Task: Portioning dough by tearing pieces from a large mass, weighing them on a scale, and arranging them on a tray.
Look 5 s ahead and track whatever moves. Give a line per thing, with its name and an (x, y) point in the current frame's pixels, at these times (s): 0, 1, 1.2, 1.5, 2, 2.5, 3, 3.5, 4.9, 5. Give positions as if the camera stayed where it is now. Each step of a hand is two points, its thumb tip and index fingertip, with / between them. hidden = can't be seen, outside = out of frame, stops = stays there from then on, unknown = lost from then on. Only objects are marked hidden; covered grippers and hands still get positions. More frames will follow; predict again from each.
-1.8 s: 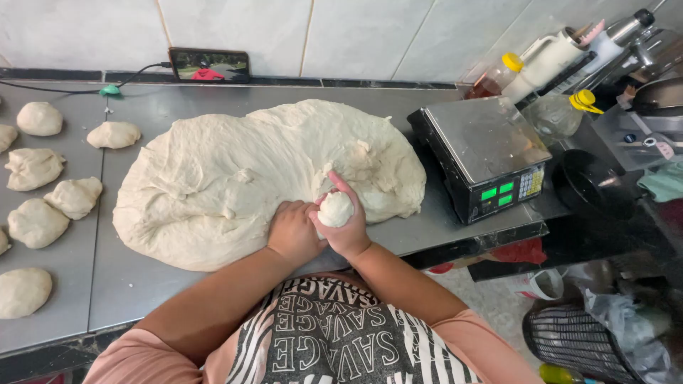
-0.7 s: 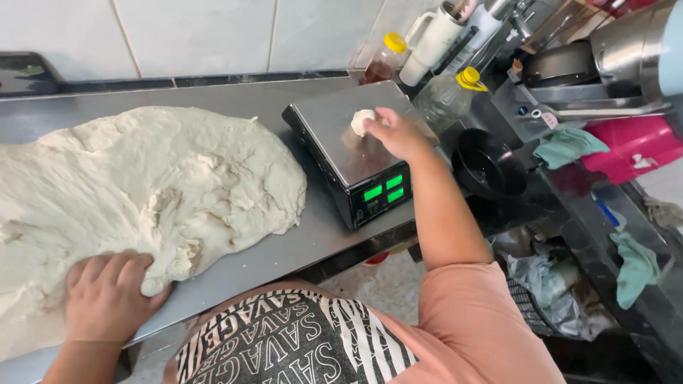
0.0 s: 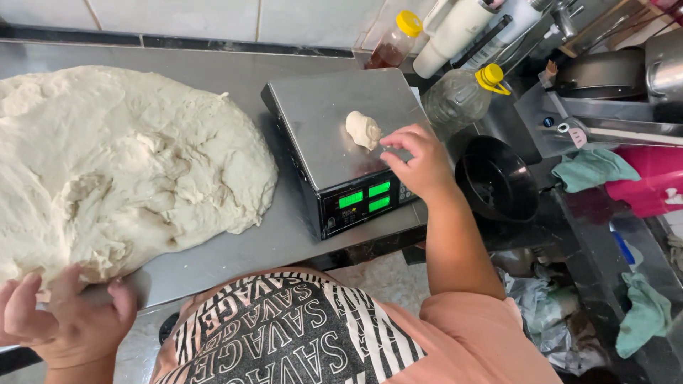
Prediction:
small dough piece: (363, 130) (353, 146) (349, 143) (332, 144) (343, 142) (337, 164) outside outside outside outside
left hand: (102, 283)/(75, 277) (145, 265)/(110, 255) (293, 212)/(291, 176) (353, 151)/(355, 116) (119, 207)/(121, 188) (116, 249)/(106, 222) outside outside (91, 261)/(80, 171) (76, 312)/(64, 206)
right hand: (385, 154)/(383, 144) (353, 184)/(356, 174) (354, 149)/(359, 136) (403, 151)/(347, 117) (368, 121)/(368, 108) (334, 182)/(326, 159) (83, 327)/(67, 232) (145, 239)/(149, 212) (75, 303)/(171, 222) (62, 288)/(158, 205)

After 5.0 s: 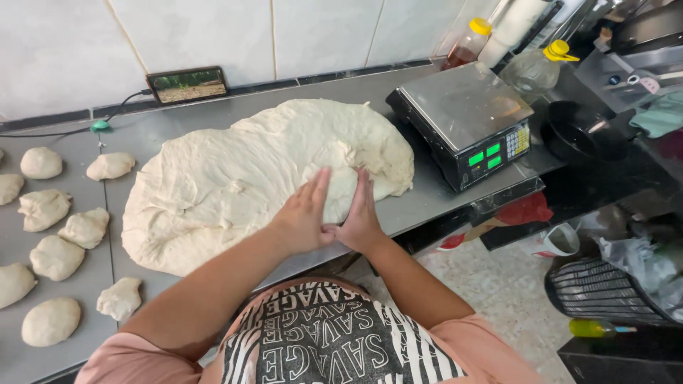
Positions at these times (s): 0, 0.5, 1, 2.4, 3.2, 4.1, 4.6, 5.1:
small dough piece: hidden (340, 186) (365, 184) (442, 92) (385, 181) outside outside outside
left hand: (335, 241)/(327, 170) (339, 239)/(325, 188) (347, 237)/(340, 195) (351, 225)/(337, 208) (379, 201)/(362, 176) outside unknown
right hand: (316, 232)/(361, 172) (320, 197)/(346, 156) (339, 195)/(356, 165) (466, 77)/(465, 59) (399, 189)/(381, 166) (325, 192)/(326, 178) unknown

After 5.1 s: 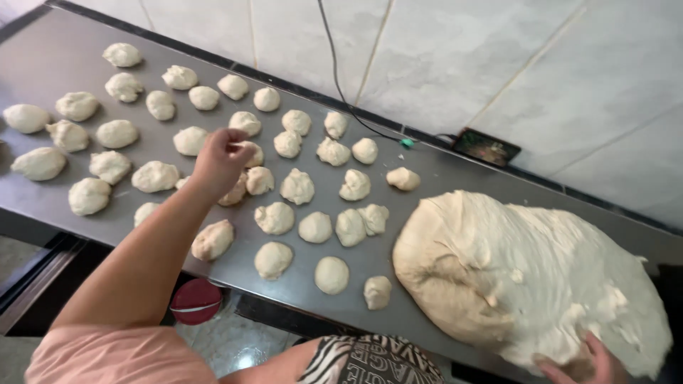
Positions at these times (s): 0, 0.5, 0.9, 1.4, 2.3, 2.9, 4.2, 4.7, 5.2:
small dough piece: hidden hidden hidden hidden (581, 321) (590, 336) outside outside outside
left hand: (251, 146)/(245, 139) (403, 296)/(407, 282) outside (559, 326)/(542, 288) (582, 358)/(572, 299) (565, 343)/(557, 324) (576, 374)/(560, 339) (577, 368)/(564, 347) (571, 363)/(565, 349)
right hand: (540, 362)/(583, 337) (623, 369)/(647, 354) outside (544, 365)/(585, 300) (553, 334)/(578, 297) (554, 353)/(616, 297) outside outside outside

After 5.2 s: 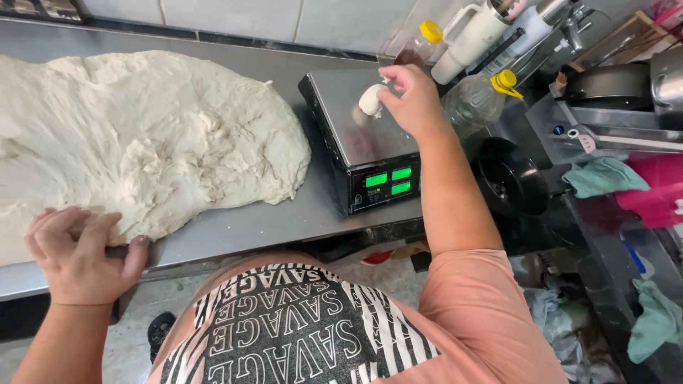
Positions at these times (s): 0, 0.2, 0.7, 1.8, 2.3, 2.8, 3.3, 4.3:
small dough piece: (372, 100) (368, 101) (375, 120) (372, 134) (372, 133) (271, 173) outside hidden
left hand: (136, 234)/(116, 221) (139, 232)/(121, 215) (142, 231)/(118, 214) (211, 222)/(216, 214) (153, 220)/(131, 180) (144, 230)/(160, 200) outside outside
right hand: (381, 92)/(380, 71) (372, 109)/(366, 97) (376, 139)/(369, 134) (315, 212)/(301, 186) (380, 125)/(403, 107) (255, 193)/(261, 147) outside outside

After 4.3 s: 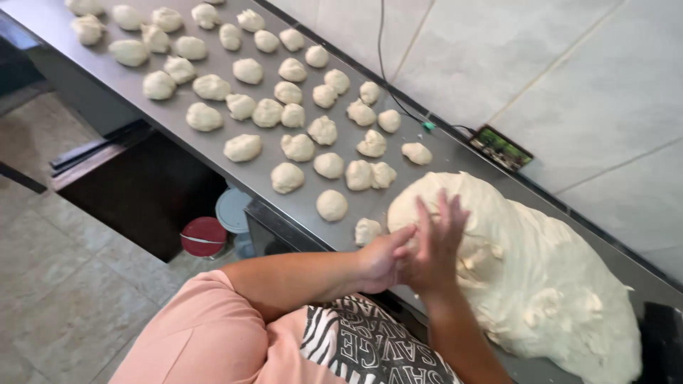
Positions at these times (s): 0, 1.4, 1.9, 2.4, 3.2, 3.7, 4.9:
large dough mass: (518, 272) (518, 272) (518, 272) (518, 272) (559, 291) (574, 305) (565, 296)
left hand: (410, 222)/(424, 231) (225, 38)/(218, 29) (360, 225)/(369, 221) (419, 209)/(406, 178) (594, 232)/(586, 216) outside (546, 374)/(594, 318)
right hand: (389, 259)/(418, 203) (457, 307)/(466, 306) (503, 335)/(523, 329) (485, 344)/(493, 329) (507, 292)/(534, 267) outside (546, 381)/(614, 329)

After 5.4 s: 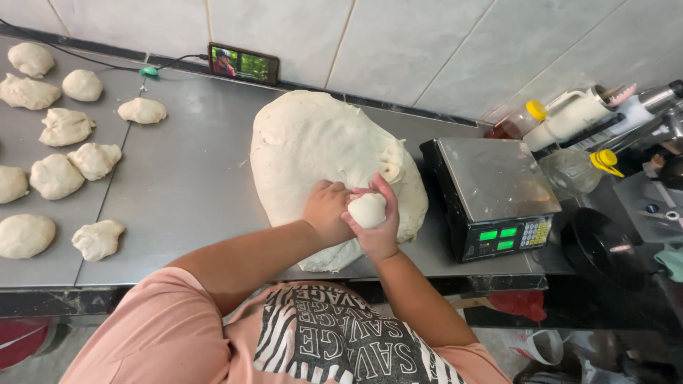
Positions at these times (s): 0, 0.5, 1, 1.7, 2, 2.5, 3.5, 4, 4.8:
small dough piece: (367, 210) (399, 204) (524, 163) (503, 177) (503, 177) (503, 177) (499, 171) (321, 252) (155, 192)
left hand: (363, 223)/(353, 212) (360, 240)/(359, 215) (347, 248)/(355, 221) (250, 244)/(241, 234) (254, 246)/(244, 238) (322, 256)/(318, 231) (343, 268)/(349, 258) (331, 290)/(304, 222) (182, 209)/(147, 170)
right hand: (337, 216)/(380, 176) (373, 200)/(393, 185) (490, 166)/(539, 152) (546, 176)/(546, 172) (528, 162)/(525, 171) (386, 229)/(386, 207) (487, 172)/(503, 165) (316, 262)/(321, 213) (410, 247)/(422, 241)

